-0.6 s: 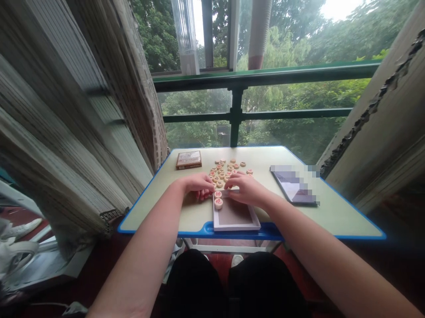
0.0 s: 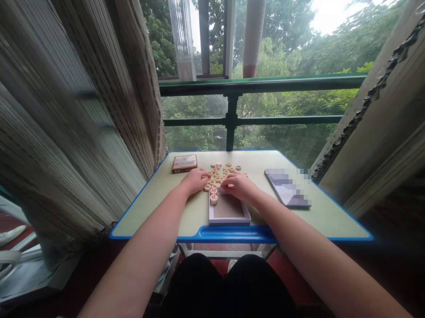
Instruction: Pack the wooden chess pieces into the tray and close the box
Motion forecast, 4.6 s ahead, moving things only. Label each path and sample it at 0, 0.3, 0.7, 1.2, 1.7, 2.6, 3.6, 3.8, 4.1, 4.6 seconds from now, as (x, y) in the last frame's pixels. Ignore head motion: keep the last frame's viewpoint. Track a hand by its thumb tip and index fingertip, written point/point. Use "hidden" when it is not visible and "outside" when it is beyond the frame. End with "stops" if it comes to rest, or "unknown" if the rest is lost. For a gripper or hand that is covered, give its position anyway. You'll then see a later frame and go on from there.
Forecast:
round wooden chess piece: hidden (203, 176) (206, 172) (219, 174) (222, 173) (221, 204) (214, 204) stops
left hand: (208, 176)/(210, 176) (206, 175)/(205, 176) (208, 172)/(205, 169) (220, 172)/(218, 169) (222, 174)/(221, 172) (212, 169)/(206, 171) (206, 158)/(206, 174) (214, 170)/(208, 179) (212, 177)/(210, 182) (210, 180)/(211, 184)
right hand: (224, 186)/(221, 188) (223, 184)/(221, 187) (224, 185)/(221, 187) (222, 177)/(224, 177) (224, 177)/(222, 172) (227, 205)/(224, 202) (219, 203)/(222, 203) (218, 204)/(223, 203) (217, 205)/(222, 202) (231, 176)/(229, 177)

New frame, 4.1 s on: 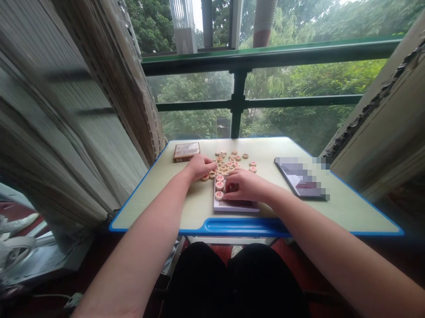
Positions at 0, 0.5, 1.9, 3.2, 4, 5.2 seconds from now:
left hand: (217, 166)/(215, 171) (215, 169)/(216, 174) (210, 162)/(206, 169) (213, 166)/(210, 172) (211, 166)/(213, 169) (209, 166)/(212, 166)
right hand: (224, 197)/(229, 194) (238, 165)/(236, 166) (254, 166)/(252, 165) (247, 168)/(246, 166) (247, 168)/(241, 171) (245, 164)/(241, 165)

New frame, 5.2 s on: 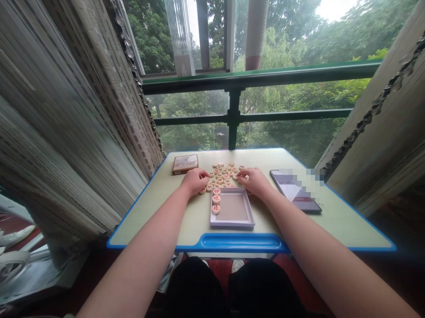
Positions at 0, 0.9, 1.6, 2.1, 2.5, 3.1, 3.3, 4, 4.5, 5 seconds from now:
round wooden chess piece: hidden hidden hidden (240, 168) (239, 170) (228, 175) (227, 177) (222, 178) (224, 177) (227, 190)
left hand: (206, 178)/(209, 178) (209, 176)/(211, 172) (214, 185)/(213, 189) (214, 185)/(213, 189) (212, 184)/(212, 188) (211, 181)/(211, 186) (211, 181)/(211, 186) (220, 182)/(218, 176) (217, 182)/(213, 182) (214, 187)/(212, 189)
right hand: (240, 176)/(237, 177) (242, 171)/(236, 168) (241, 172)/(236, 171) (238, 172)/(237, 167) (238, 171)/(239, 170) (225, 178)/(226, 174) (226, 180)/(224, 176) (223, 178)/(224, 177) (224, 181)/(224, 179) (226, 192)/(227, 191)

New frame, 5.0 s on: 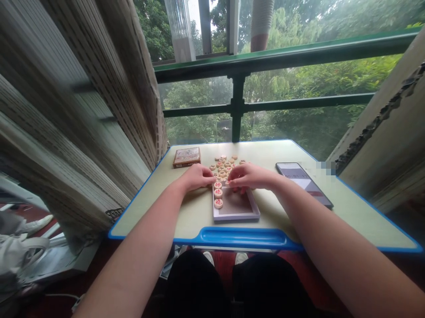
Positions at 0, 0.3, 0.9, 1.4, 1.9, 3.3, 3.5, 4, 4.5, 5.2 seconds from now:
round wooden chess piece: (229, 183) (228, 181) (220, 197) (219, 198) stops
left hand: (216, 181)/(213, 182) (217, 179)/(214, 182) (217, 180)/(215, 181) (216, 180)/(215, 180) (213, 174)/(212, 177) (205, 175)/(207, 175) (204, 172)/(206, 174) (205, 171)/(206, 174) (208, 161)/(215, 158) (205, 163)/(213, 164)
right hand: (227, 186)/(229, 184) (226, 185)/(227, 182) (223, 201)/(218, 197) (223, 202)/(219, 198) (238, 168)/(233, 167) (241, 167)/(233, 167) (256, 162)/(246, 159) (260, 164)/(251, 158) (235, 161)/(231, 160) (237, 162)/(235, 156)

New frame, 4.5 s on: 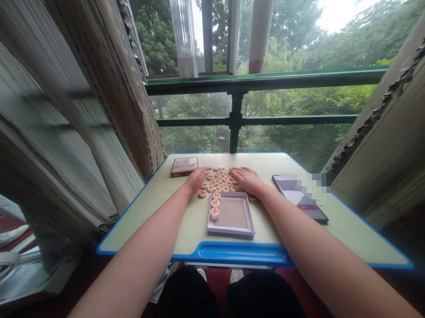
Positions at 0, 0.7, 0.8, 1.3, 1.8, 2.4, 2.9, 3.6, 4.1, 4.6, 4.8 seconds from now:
left hand: (207, 171)/(213, 169) (203, 173)/(210, 174) stops
right hand: (232, 172)/(228, 171) (234, 173)/(233, 167) (235, 173)/(231, 168) (235, 168)/(230, 168) (231, 170)/(229, 167) (229, 163)/(224, 161) (224, 169)/(221, 167) (215, 168)/(213, 166) (217, 170)/(213, 168) (223, 166)/(216, 159) (227, 167)/(222, 165)

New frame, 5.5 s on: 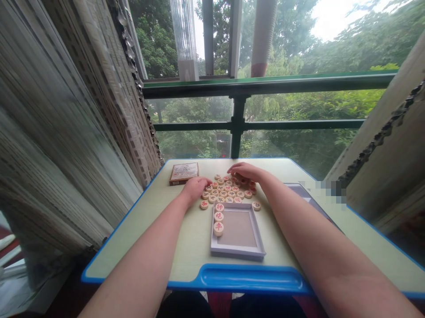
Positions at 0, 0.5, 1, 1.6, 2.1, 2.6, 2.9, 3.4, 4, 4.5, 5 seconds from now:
shallow white box tray: (237, 230) (237, 230) (236, 230) (237, 243) stops
round wooden chess piece: hidden hidden hidden hidden hidden hidden hidden (252, 188) (219, 244) stops
left hand: (205, 181)/(212, 184) (216, 187)/(214, 180) (216, 185)/(213, 182) (216, 185)/(212, 182) (216, 185)/(213, 183) (216, 185)/(212, 182) (215, 186)/(212, 182) (207, 187)/(212, 183) stops
right hand: (230, 172)/(227, 174) (241, 173)/(233, 165) (249, 209)/(243, 205) (250, 215)/(246, 214) (239, 204)/(237, 200) (242, 206)/(238, 200) (242, 202)/(238, 199) (253, 184)/(254, 185) (229, 248)/(218, 242) (228, 244)/(218, 241) (231, 243)/(229, 236)

